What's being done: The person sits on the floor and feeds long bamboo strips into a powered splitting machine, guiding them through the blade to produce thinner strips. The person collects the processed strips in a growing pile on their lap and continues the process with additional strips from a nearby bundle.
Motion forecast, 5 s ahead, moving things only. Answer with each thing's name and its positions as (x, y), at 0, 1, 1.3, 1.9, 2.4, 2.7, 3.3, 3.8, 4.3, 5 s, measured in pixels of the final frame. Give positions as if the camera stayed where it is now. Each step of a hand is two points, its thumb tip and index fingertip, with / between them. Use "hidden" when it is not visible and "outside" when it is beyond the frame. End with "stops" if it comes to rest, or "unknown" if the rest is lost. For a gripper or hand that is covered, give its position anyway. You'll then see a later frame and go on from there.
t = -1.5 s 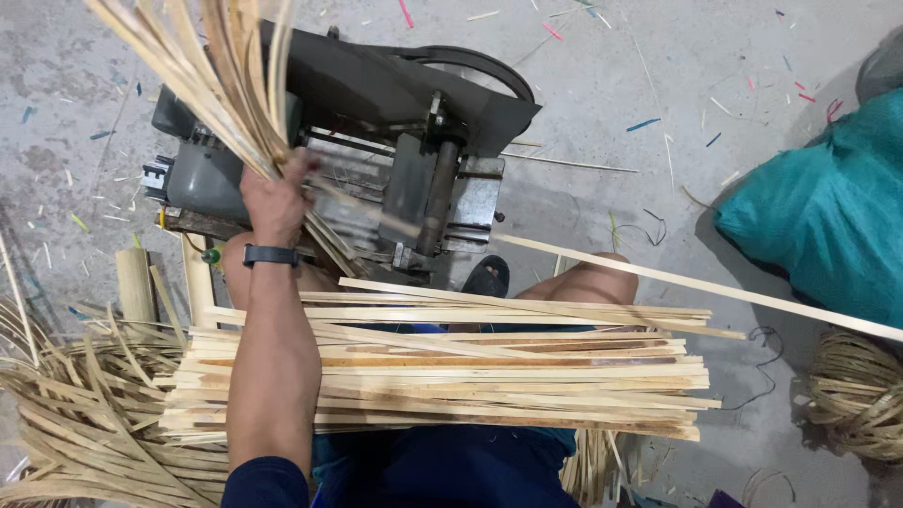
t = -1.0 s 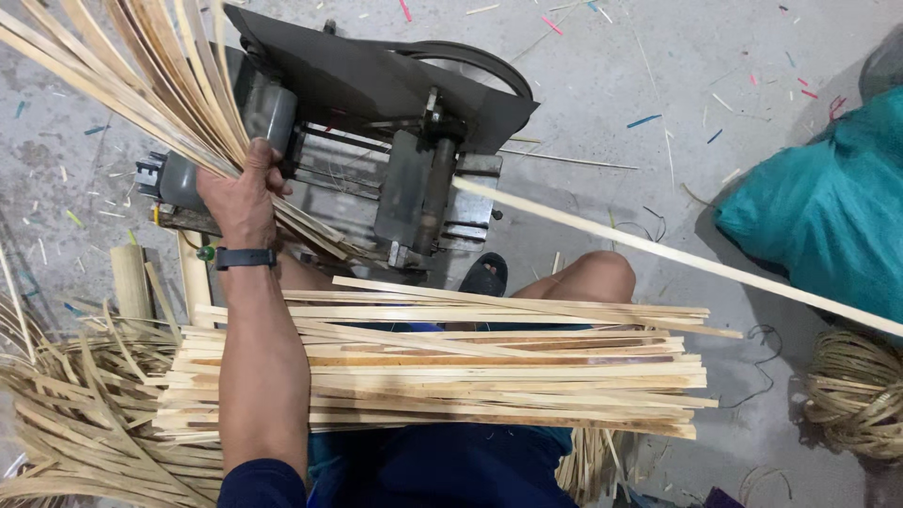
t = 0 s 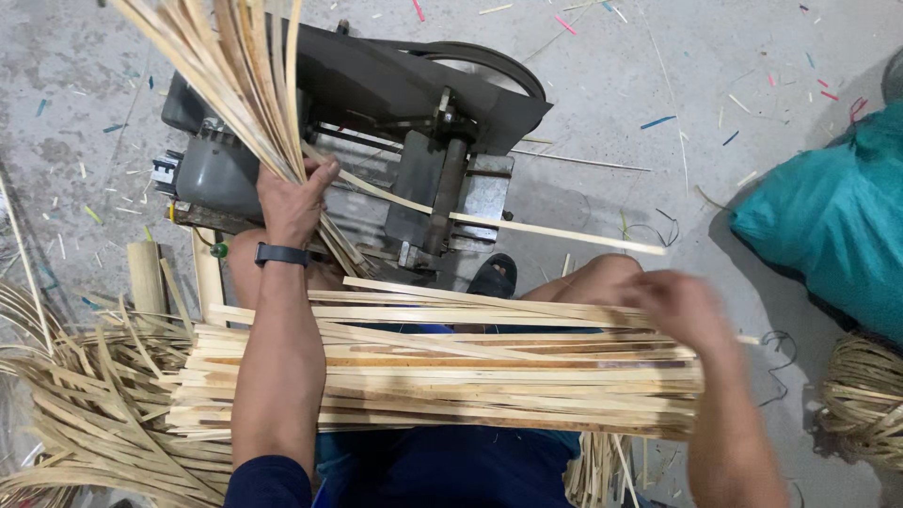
large bundle of curved split bamboo strips: (275, 144) (219, 143) (252, 146) (268, 144) (190, 148) (212, 149) (255, 147) (217, 135) (237, 143) (299, 144)
long bamboo strip: (550, 308) (652, 262) (545, 231) (338, 179) hidden hidden hidden hidden hidden hidden
long bamboo strip: hidden hidden hidden (627, 279) (685, 268) (575, 241) (358, 185) (307, 182) hidden hidden
long bamboo strip: hidden hidden hidden hidden (510, 299) (510, 299) (575, 282) (692, 266) (543, 228) (346, 143)
left hand: (334, 165)/(307, 153) (286, 147)/(268, 157) (329, 169)/(294, 146) (320, 154)/(307, 150) (243, 140)/(237, 155) (297, 152)/(273, 155) (312, 157)/(291, 139) (264, 133)/(268, 143) (310, 162)/(274, 140) (341, 160)/(330, 142)
right hand: (626, 299)/(630, 290) (585, 247)/(587, 241) (541, 289)/(546, 275) (636, 281)/(635, 277) (637, 252)/(648, 252) (606, 253)/(612, 242) (590, 292)/(585, 290) (665, 260)/(675, 258) (552, 284)/(551, 274) (670, 276)/(679, 274)

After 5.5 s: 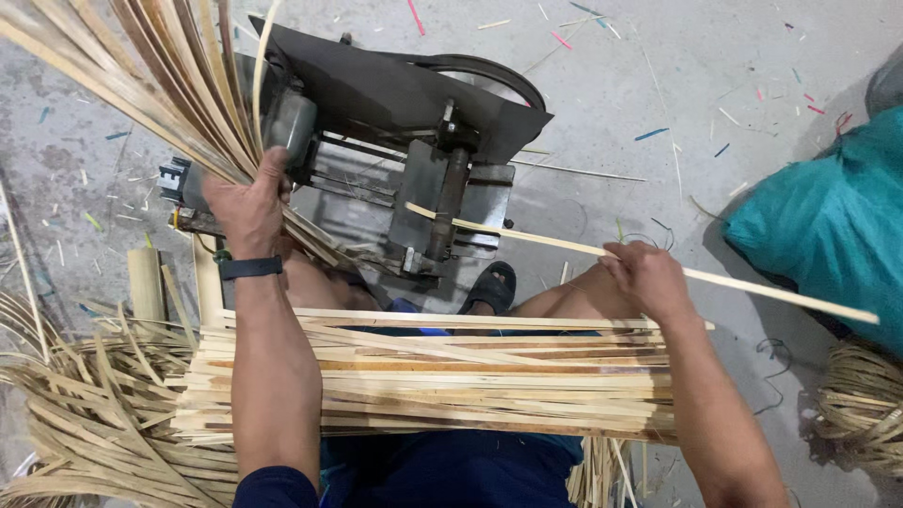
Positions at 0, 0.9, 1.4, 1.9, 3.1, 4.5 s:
large bundle of curved split bamboo strips: (219, 148) (281, 146) (220, 144) (265, 145) stops
long bamboo strip: (642, 262) (337, 178) hidden hidden hidden hidden
long bamboo strip: hidden (550, 323) (656, 283) (614, 253) (300, 164) hidden
long bamboo strip: hidden hidden (574, 310) (574, 310) (720, 292) (297, 158)
long bamboo strip: hidden hidden hidden (521, 328) (521, 328) (707, 282)
left hand: (281, 148)/(267, 152) (326, 161)/(318, 152) (277, 146)/(263, 149) (331, 166)/(297, 160) (308, 148)/(299, 147) (309, 153)/(294, 145)
right hand: (605, 261)/(607, 248) (554, 327)/(555, 323) (637, 283)/(639, 273) (588, 273)/(597, 241) (712, 295)/(739, 300) (673, 271)/(686, 270)

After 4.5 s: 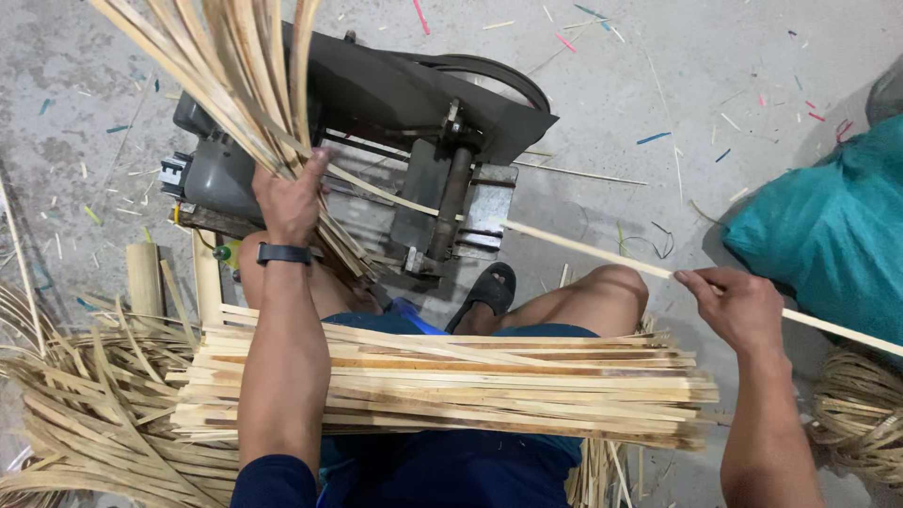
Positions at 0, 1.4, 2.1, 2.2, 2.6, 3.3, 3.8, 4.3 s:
large bundle of curved split bamboo strips: (275, 141) (290, 140) (222, 144) (219, 147) (217, 148) (284, 147) (251, 97) (305, 145)
long bamboo strip: (713, 288) (347, 176) hidden hidden hidden hidden hidden hidden
long bamboo strip: hidden (488, 335) (695, 289) (690, 285) (668, 281) (404, 208) (354, 170) hidden
left hand: (321, 152)/(305, 143) (341, 160)/(327, 142) (277, 153)/(251, 141) (278, 157)/(253, 145) (298, 159)/(270, 160) (337, 172)/(316, 158) (317, 131)/(307, 131) (336, 71)/(311, 59)
right hand: (679, 276)/(692, 275) (534, 338)/(535, 335) (709, 293)/(732, 299) (702, 289)/(725, 292) (678, 284)/(696, 286) (604, 279)/(620, 260) (547, 307)/(549, 279) (482, 289)/(571, 137)

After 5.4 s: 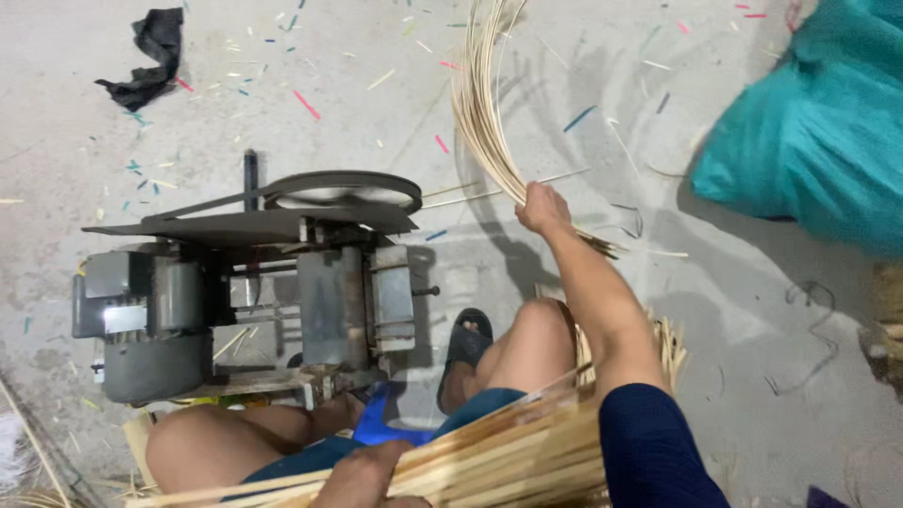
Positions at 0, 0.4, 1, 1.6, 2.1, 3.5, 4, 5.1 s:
large bundle of curved split bamboo strips: (497, 152) (481, 198) (495, 193) stops
long bamboo strip: hidden hidden (387, 464) (362, 440) (441, 393) (246, 320) (184, 289) hidden
long bamboo strip: hidden hidden hidden hidden hidden (396, 421) (580, 323) (295, 338)
left hand: (417, 501)/(411, 445) (403, 479)/(408, 454) (424, 502)/(409, 449) (351, 465)/(348, 436) (316, 432)/(304, 397) (269, 309)/(273, 307) (210, 304)/(212, 295) (234, 321)/(231, 309)
right hand: (520, 209)/(530, 199) (507, 244)/(530, 215) (435, 460)/(435, 441) (424, 429)/(421, 419) (458, 392)/(460, 383) (418, 428)/(412, 413) (574, 333)/(591, 318) (481, 384)/(485, 369)

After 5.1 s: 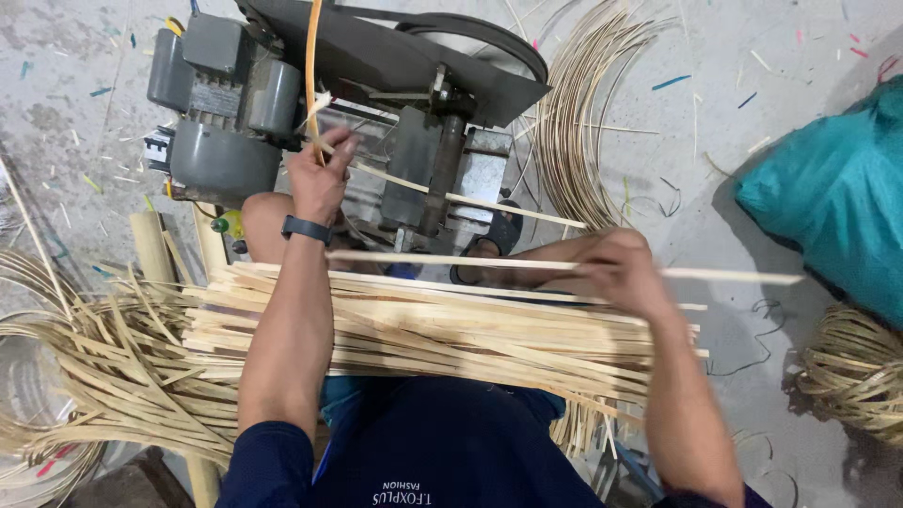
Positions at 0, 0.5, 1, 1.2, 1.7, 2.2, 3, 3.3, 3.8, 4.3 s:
small bundle of split bamboo strips: (313, 134) (304, 129) (297, 132) (295, 132) (304, 125) (282, 120) (304, 119) (290, 106) (296, 124) (312, 122)
long bamboo strip: (402, 183) (306, 56) hidden hidden hidden hidden hidden hidden hidden hidden
long bamboo strip: (564, 265) (636, 239) (520, 210) (458, 194) (294, 106) hidden hidden hidden hidden hidden
long bamboo strip: hidden (513, 279) (527, 281) (544, 272) (677, 250) (513, 212) (293, 123) (271, 96) hidden hidden
long bamboo strip: hidden hidden hidden hidden hidden hidden (670, 254) (690, 258) (482, 201) (311, 107)
long bamboo strip: hidden hidden hidden hidden hidden hidden hidden hidden (524, 282) (696, 251)
left hand: (355, 143)/(347, 132) (332, 133)/(333, 130) (338, 124)/(315, 106) (344, 137)/(319, 120) (330, 129)/(328, 128) (318, 114)/(298, 112) (327, 132)/(314, 122) (307, 116)/(301, 121) (345, 139)/(320, 124) (341, 139)/(332, 133)
right hand: (578, 271)/(581, 261) (678, 244)/(694, 242) (538, 284)/(544, 270) (565, 283)/(565, 272) (652, 242)/(663, 238) (535, 279)/(534, 269) (679, 260)/(687, 253) (663, 251)/(671, 246) (536, 287)/(539, 279) (676, 248)/(683, 239)

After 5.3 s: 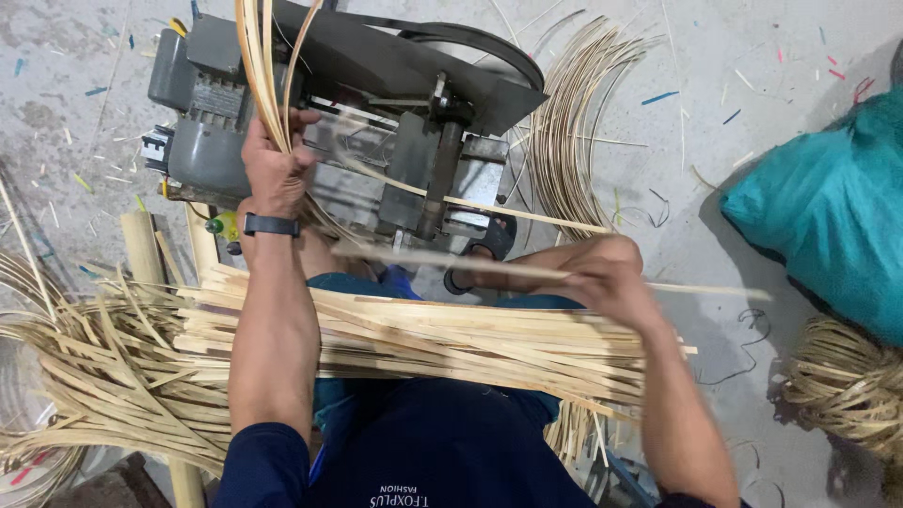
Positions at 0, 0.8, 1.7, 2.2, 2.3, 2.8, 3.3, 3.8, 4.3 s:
small bundle of split bamboo strips: (277, 127) (264, 110) (292, 119) (262, 112) (265, 116) (288, 128) (305, 125) (300, 120) (280, 119)
long bamboo strip: (444, 199) (288, 67) hidden hidden hidden hidden hidden hidden hidden
long bamboo strip: (550, 274) (562, 233) (288, 115) hidden hidden hidden hidden hidden hidden
long bamboo strip: hidden hidden (512, 279) (660, 255) (682, 254) (559, 233) (387, 179) (338, 109) hidden
long bamboo strip: hidden hidden hidden hidden hidden (495, 291) (495, 290) (662, 258) (624, 244)
left hand: (321, 144)/(291, 108) (292, 118)/(289, 125) (324, 123)/(315, 117) (291, 110)/(280, 110) (299, 111)/(278, 109) (344, 151)/(309, 131) (336, 138)/(327, 125) (329, 128)/(317, 116) (323, 129)/(298, 122)
right hand: (571, 285)/(568, 273) (559, 245)/(564, 230) (572, 287)/(576, 274) (658, 265)/(666, 249) (674, 262)/(691, 252) (590, 256)/(593, 241) (530, 290)/(530, 287) (661, 255)/(669, 253) (609, 242)/(611, 234)

